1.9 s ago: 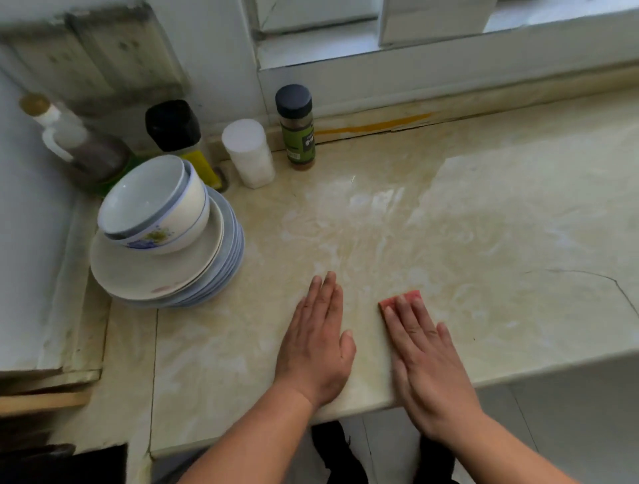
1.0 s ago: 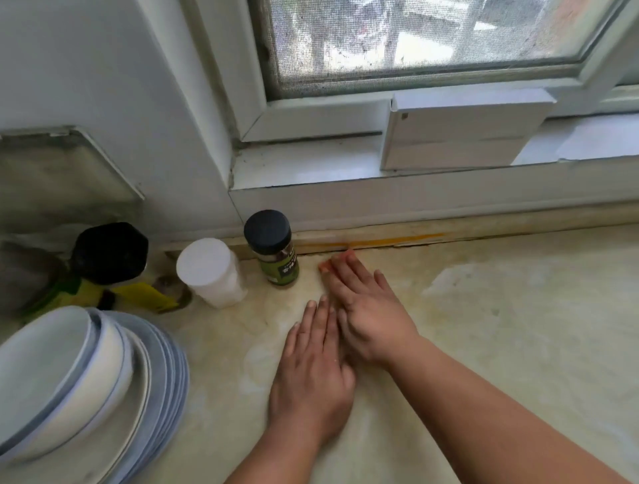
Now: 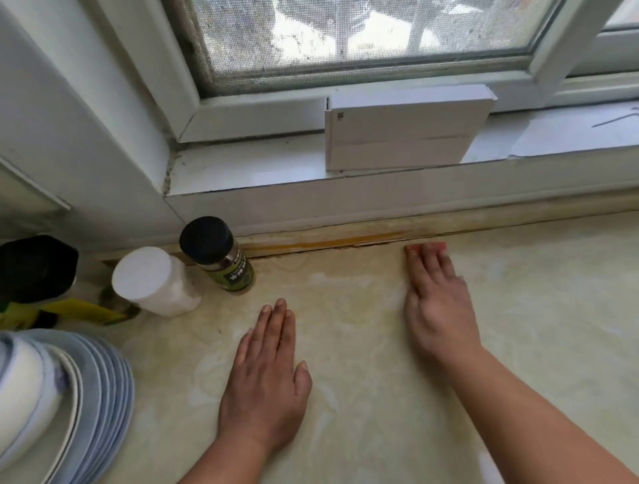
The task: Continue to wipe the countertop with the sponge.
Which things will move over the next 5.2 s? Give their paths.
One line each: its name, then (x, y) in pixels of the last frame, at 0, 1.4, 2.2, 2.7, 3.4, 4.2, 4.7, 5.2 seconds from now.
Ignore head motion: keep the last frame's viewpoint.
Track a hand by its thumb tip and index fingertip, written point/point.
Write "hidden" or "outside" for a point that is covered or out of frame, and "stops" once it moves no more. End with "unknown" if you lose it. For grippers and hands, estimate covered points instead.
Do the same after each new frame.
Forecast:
pink-red sponge: (427, 250) (434, 247) (507, 301) (338, 306) (328, 282) (339, 329) hidden hidden
left hand: (300, 361)/(283, 306) (400, 284)/(369, 248) (364, 321)/(343, 274) (316, 367)/(290, 314) (307, 362)/(289, 314) (306, 355)/(286, 311) stops
right hand: (415, 287)/(416, 245) (429, 289)/(418, 246) (490, 344)/(494, 295) (332, 354)/(326, 302) (319, 318)/(319, 276) (327, 373)/(330, 324) (323, 335)/(327, 295) (328, 318)/(332, 279)

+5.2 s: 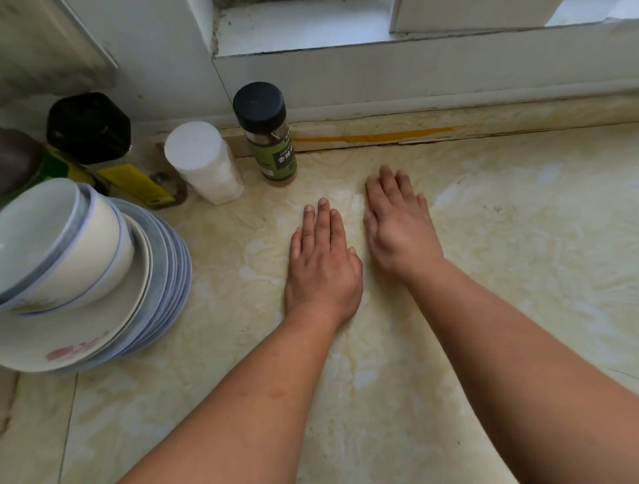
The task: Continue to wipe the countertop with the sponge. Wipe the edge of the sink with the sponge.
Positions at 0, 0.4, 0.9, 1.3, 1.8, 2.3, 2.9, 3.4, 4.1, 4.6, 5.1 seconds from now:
pink-red sponge: hidden hidden (558, 283) outside hidden hidden hidden hidden outside outside outside
left hand: (348, 244)/(328, 205) (346, 245)/(328, 206) (416, 245)/(388, 209) outside unknown
right hand: (371, 210)/(376, 175) (390, 331)/(385, 285) (571, 243)/(571, 230) outside unknown

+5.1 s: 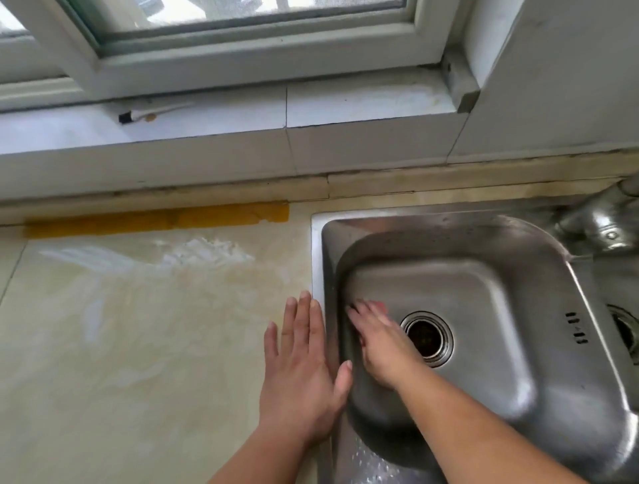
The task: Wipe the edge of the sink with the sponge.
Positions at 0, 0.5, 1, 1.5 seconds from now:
pink-red sponge: (375, 310) (367, 331) (368, 329) (369, 335)
right hand: (363, 335)/(347, 303) (354, 347)/(389, 304) (353, 344)/(392, 319) (355, 354)/(394, 324)

